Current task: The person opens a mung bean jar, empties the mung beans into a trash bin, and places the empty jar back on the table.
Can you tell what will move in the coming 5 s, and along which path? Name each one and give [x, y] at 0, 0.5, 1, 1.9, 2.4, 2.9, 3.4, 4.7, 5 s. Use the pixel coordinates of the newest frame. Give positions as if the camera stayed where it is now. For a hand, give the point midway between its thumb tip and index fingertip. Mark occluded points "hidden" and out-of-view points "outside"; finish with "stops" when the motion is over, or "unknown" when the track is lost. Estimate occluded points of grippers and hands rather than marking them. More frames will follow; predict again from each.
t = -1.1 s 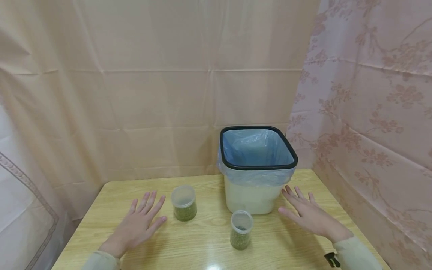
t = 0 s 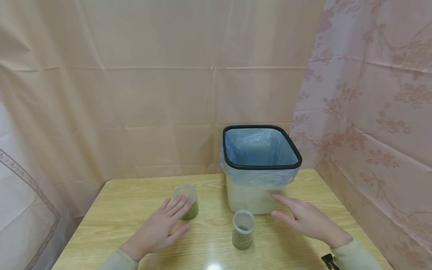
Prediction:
clear plastic jar of mung beans: [243, 232] [243, 232] [243, 232] [243, 232] [243, 232] [243, 232] [243, 232] [240, 223] [241, 224]
translucent round jar lid: [244, 221] [244, 221] [244, 221] [244, 221] [244, 221] [244, 221] [244, 220] [233, 216] [231, 219]
left hand: [191, 214] [199, 217] [205, 216] [225, 218] [232, 221] [235, 220] [243, 218] [238, 217] [237, 218]
right hand: [272, 204] [266, 206] [261, 210] [255, 215] [252, 218] [250, 218] [245, 226] [235, 224] [235, 223]

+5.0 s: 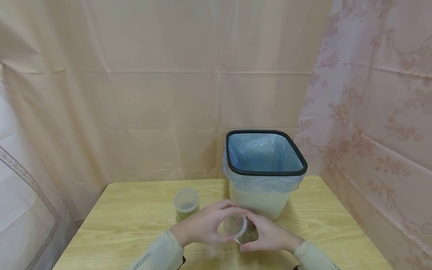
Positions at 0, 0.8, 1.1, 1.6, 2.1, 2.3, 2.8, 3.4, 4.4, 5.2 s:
clear plastic jar of mung beans: [244, 231] [241, 239] [241, 238] [241, 244] [239, 242] [239, 241] [240, 244] stops
translucent round jar lid: [234, 226] [230, 236] [229, 236] [228, 241] [227, 239] [227, 237] [229, 241] [228, 239] [226, 242] [227, 244]
left hand: [240, 225] [236, 239] [236, 238] [235, 243] [235, 241] [235, 239] [232, 240] [232, 241] [231, 244] [232, 247]
right hand: [238, 230] [233, 237] [233, 236] [233, 244] stops

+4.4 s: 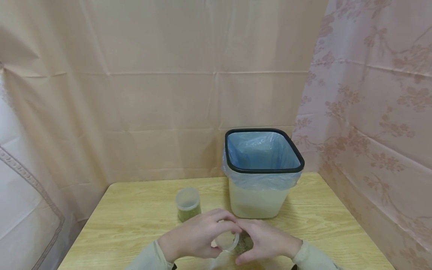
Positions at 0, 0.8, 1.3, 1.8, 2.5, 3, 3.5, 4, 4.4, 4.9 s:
left hand: [231, 240] [232, 242] [235, 241] [233, 245] [233, 245] [235, 245] [235, 245] [236, 244] [233, 252] [231, 248]

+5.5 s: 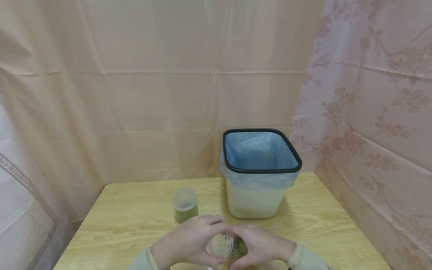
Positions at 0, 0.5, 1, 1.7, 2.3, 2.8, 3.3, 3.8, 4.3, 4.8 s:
clear plastic jar of mung beans: [234, 248] [234, 243] [234, 237] [235, 232] stops
translucent round jar lid: [220, 245] [219, 241] [219, 234] [220, 229] [218, 227] [215, 224] [210, 224] [205, 231] [201, 238] [200, 241]
left hand: [230, 246] [229, 242] [229, 237] [227, 231] [222, 228] [219, 225] [213, 226] [209, 232] [204, 239] [203, 242]
right hand: [225, 247] [224, 244] [226, 242] [229, 237] stops

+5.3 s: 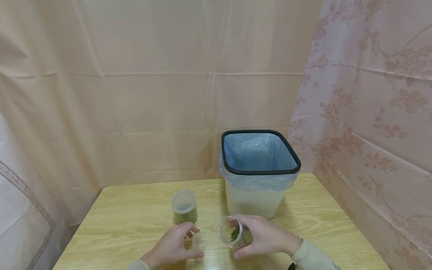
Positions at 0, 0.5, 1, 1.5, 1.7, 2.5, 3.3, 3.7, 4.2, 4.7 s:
clear plastic jar of mung beans: [235, 233] [235, 233] [235, 233] [235, 234] [234, 234] [234, 236] [236, 235] [232, 232] [238, 219] [244, 206]
translucent round jar lid: [198, 242] [198, 241] [197, 244] [195, 246] [194, 246] [193, 248] [194, 248] [191, 248] [192, 242] [192, 242]
left hand: [201, 244] [202, 240] [200, 241] [197, 244] [196, 245] [196, 250] [193, 253] [190, 253] [203, 236] [211, 220]
right hand: [231, 237] [231, 237] [231, 238] [231, 238] [231, 239] [230, 238] [232, 237] [228, 235] [233, 225] [240, 211]

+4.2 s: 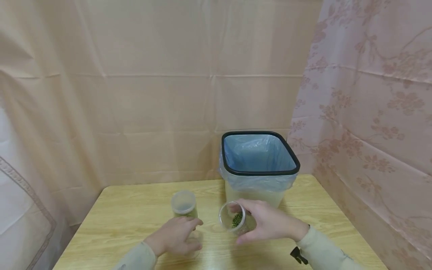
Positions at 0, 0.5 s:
clear plastic jar of mung beans: [237, 219] [243, 205]
left hand: [203, 236] [210, 220]
right hand: [232, 225] [239, 211]

